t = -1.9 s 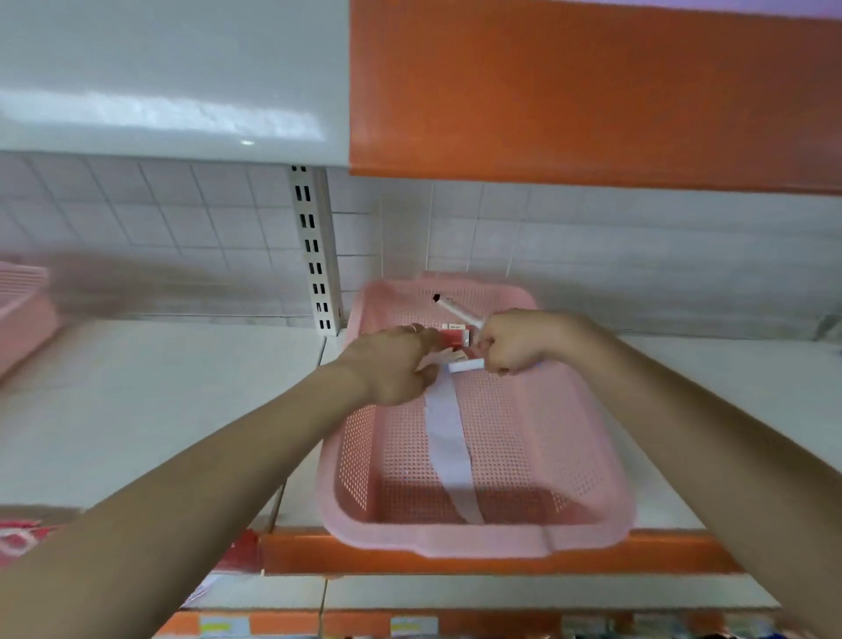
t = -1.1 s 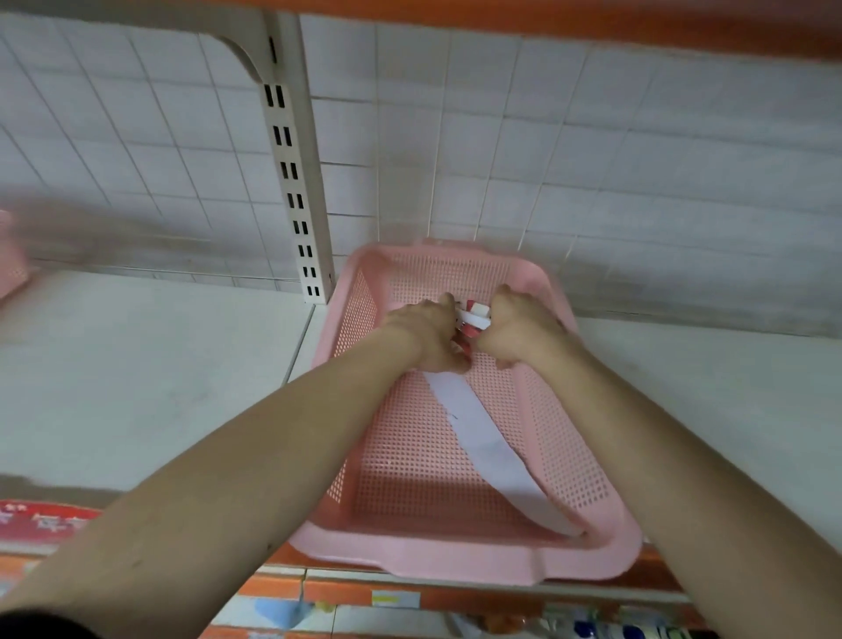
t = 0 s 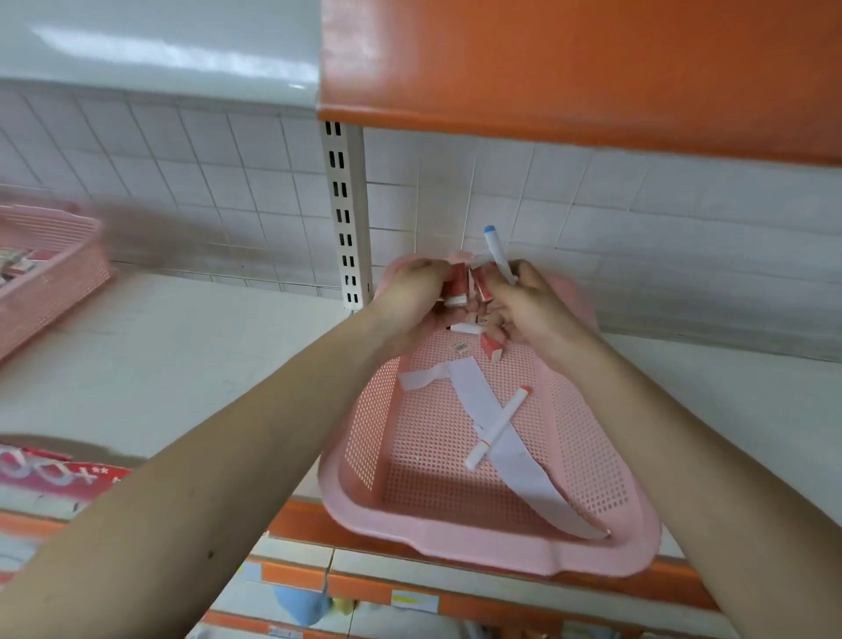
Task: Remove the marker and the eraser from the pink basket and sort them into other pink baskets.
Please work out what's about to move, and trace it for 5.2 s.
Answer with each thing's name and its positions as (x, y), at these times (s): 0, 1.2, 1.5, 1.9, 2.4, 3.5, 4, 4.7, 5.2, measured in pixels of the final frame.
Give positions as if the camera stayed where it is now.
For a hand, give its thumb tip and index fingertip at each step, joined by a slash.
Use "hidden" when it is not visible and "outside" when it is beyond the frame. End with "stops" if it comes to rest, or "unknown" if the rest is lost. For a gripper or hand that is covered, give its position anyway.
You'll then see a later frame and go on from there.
white marker with blue cap: (501, 258) outside outside outside outside outside hidden hidden hidden
handful of red and white erasers: (457, 285) outside outside outside outside outside outside outside outside
left hand: (454, 277)/(475, 282) outside outside outside outside outside outside outside outside
right hand: (480, 266)/(486, 279) outside outside outside outside outside outside outside outside

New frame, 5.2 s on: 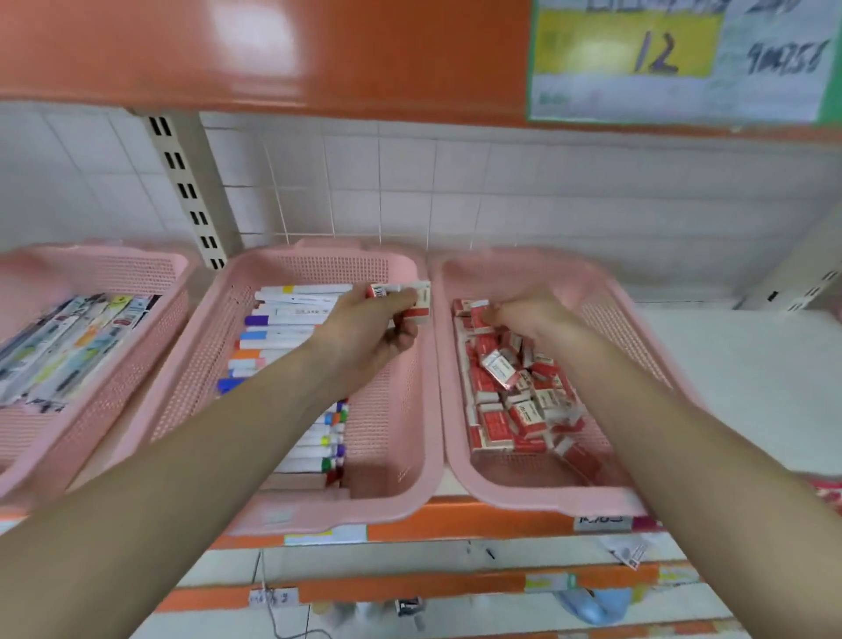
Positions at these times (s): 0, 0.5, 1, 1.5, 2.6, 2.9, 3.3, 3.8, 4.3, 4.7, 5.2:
handful of red and white erasers: (401, 298) (415, 292) (451, 319) (476, 311) (536, 328) (519, 328) hidden hidden hidden hidden hidden
red eraser with white end: (576, 457) (576, 457) (576, 457) (576, 457) (576, 457) (576, 457) (576, 457) (581, 445) (575, 449) (583, 444) (645, 464)
left hand: (416, 297)/(406, 294) (428, 294)/(424, 291) (461, 326)/(455, 318) (479, 297)/(478, 306) (544, 315)/(544, 331) (545, 325)/(538, 327) (521, 396)/(537, 353) (546, 451)/(530, 398) (514, 440)/(494, 399) (549, 434)/(501, 397) (638, 417)/(572, 373)
right hand: (477, 315)/(489, 318) (476, 297)/(469, 303) (460, 356)/(463, 305) (544, 321)/(539, 294) (533, 356)/(528, 301) (562, 368)/(553, 326) (575, 395)/(563, 345) (594, 467)/(574, 429) (586, 467)/(572, 432) (589, 466)/(581, 425) (664, 417)/(634, 347)

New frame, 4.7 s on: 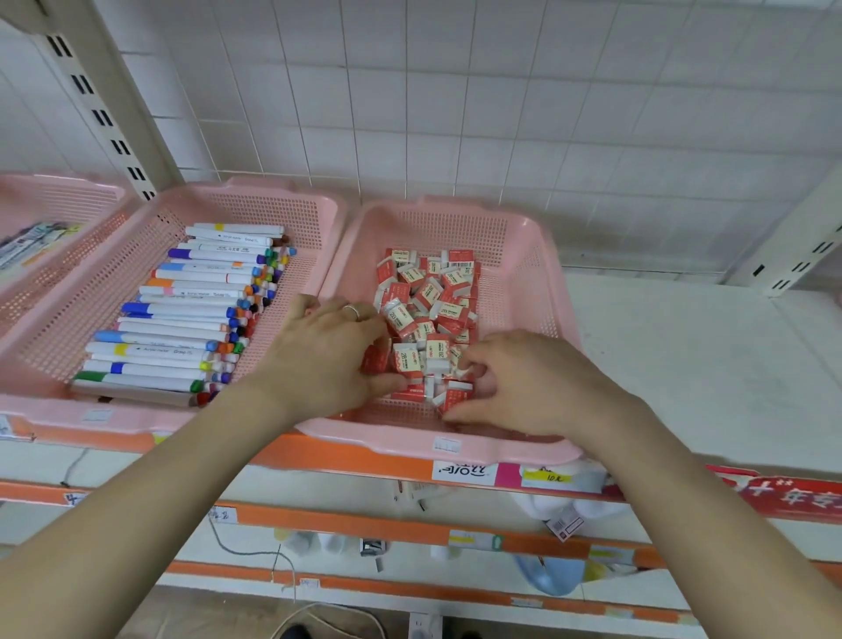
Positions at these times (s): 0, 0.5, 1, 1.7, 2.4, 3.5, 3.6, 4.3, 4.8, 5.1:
left hand: (411, 381)/(382, 343) (438, 358)/(422, 316) (658, 533)/(600, 417) outside outside outside outside outside outside outside
right hand: (440, 416)/(461, 378) (487, 364)/(490, 294) (730, 531)/(744, 420) outside outside outside outside outside outside outside

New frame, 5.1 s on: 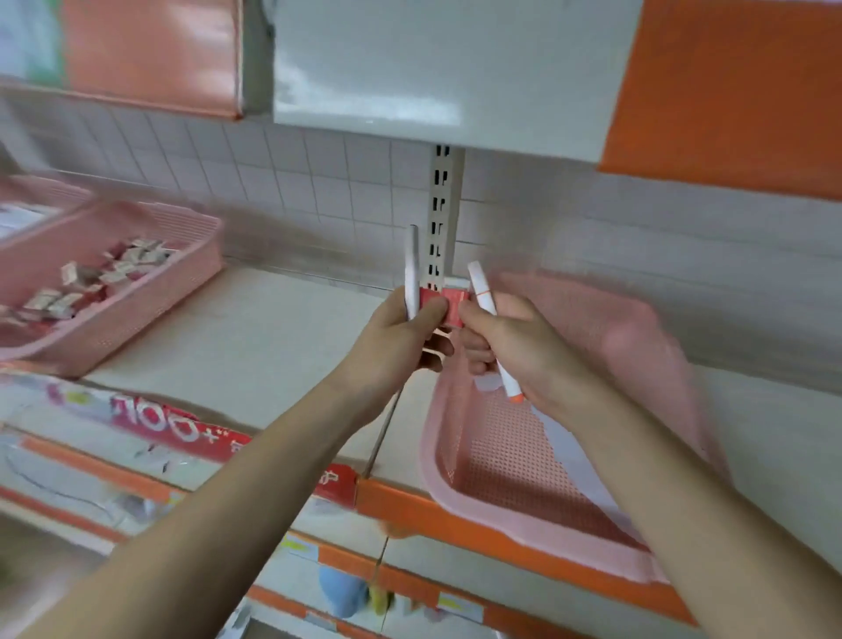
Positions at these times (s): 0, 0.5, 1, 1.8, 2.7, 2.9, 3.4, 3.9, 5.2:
white marker with orange tip: (493, 329) (117, 358) outside (64, 244) outside outside outside outside hidden
white marker with black tip: (412, 274) (74, 334) outside outside outside outside outside outside outside
red and white eraser: (455, 306) (88, 370) outside (49, 261) hidden hidden hidden hidden hidden
red and white eraser: (429, 303) (107, 364) outside outside outside outside outside outside outside
left hand: (440, 303)/(453, 315) (60, 371)/(50, 386) outside outside outside outside outside outside outside
right hand: (458, 304)/(463, 318) (85, 369)/(85, 396) outside (33, 269)/(40, 270) outside outside outside outside outside

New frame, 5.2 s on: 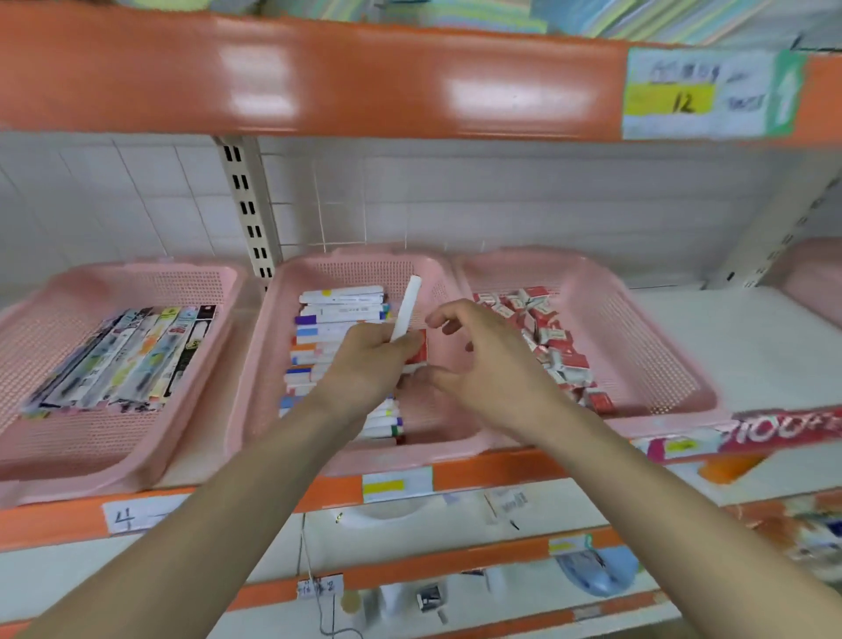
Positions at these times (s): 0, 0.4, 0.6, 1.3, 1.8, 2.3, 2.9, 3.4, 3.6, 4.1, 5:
white marker with black tip: (405, 310) (482, 294) (482, 282) (435, 314) (375, 327) (361, 313) hidden hidden hidden hidden hidden
red and white eraser: (416, 348) (542, 329) (548, 300) (499, 296) hidden hidden hidden hidden hidden hidden hidden
left hand: (416, 335)/(423, 357) (487, 316)/(488, 336) (479, 302)/(489, 319) (419, 331)/(426, 346) (349, 327)/(355, 321) (332, 315)/(342, 312) (319, 323)/(331, 307) (328, 315)/(332, 307) (290, 327)/(294, 304) (73, 394)/(84, 340) (39, 398)/(91, 358)
right hand: (412, 375)/(424, 326) (542, 344)/(549, 328) (547, 310)/(551, 300) (500, 292)/(497, 296) (413, 304)/(406, 294) (386, 320)/(371, 308) (385, 318)/(376, 287) (377, 326)/(367, 301) (361, 322)/(352, 289) (147, 372)/(146, 358) (100, 398)/(139, 361)

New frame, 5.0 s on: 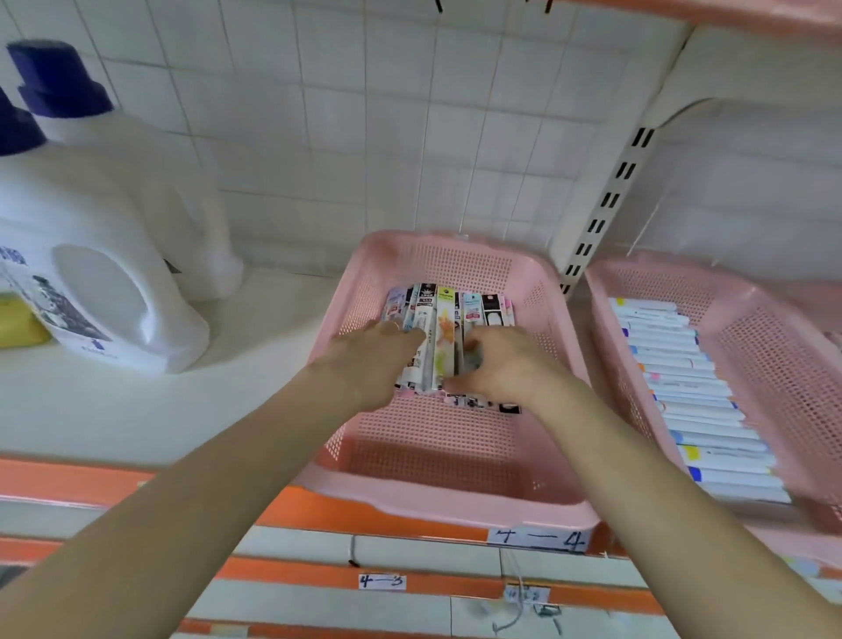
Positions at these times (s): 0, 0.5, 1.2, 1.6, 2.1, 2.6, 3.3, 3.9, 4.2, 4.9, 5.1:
left hand: (377, 374)/(416, 338) (371, 358)/(390, 355) (366, 342)/(388, 339) (408, 390)/(414, 332) (410, 388)/(410, 357) (425, 407)/(443, 339) (425, 389)/(442, 344) (430, 385)/(437, 346) (432, 386)/(441, 340) (430, 415)/(445, 331) (414, 393)/(422, 358)
right hand: (438, 386)/(455, 350) (457, 338)/(448, 325) (421, 348)/(408, 335) (447, 358)/(452, 317) (436, 393)/(434, 351) (455, 408)/(475, 340) (456, 385)/(457, 342) (457, 347)/(458, 328) (493, 341)/(485, 334) (445, 393)/(449, 342) (440, 399)/(448, 355)

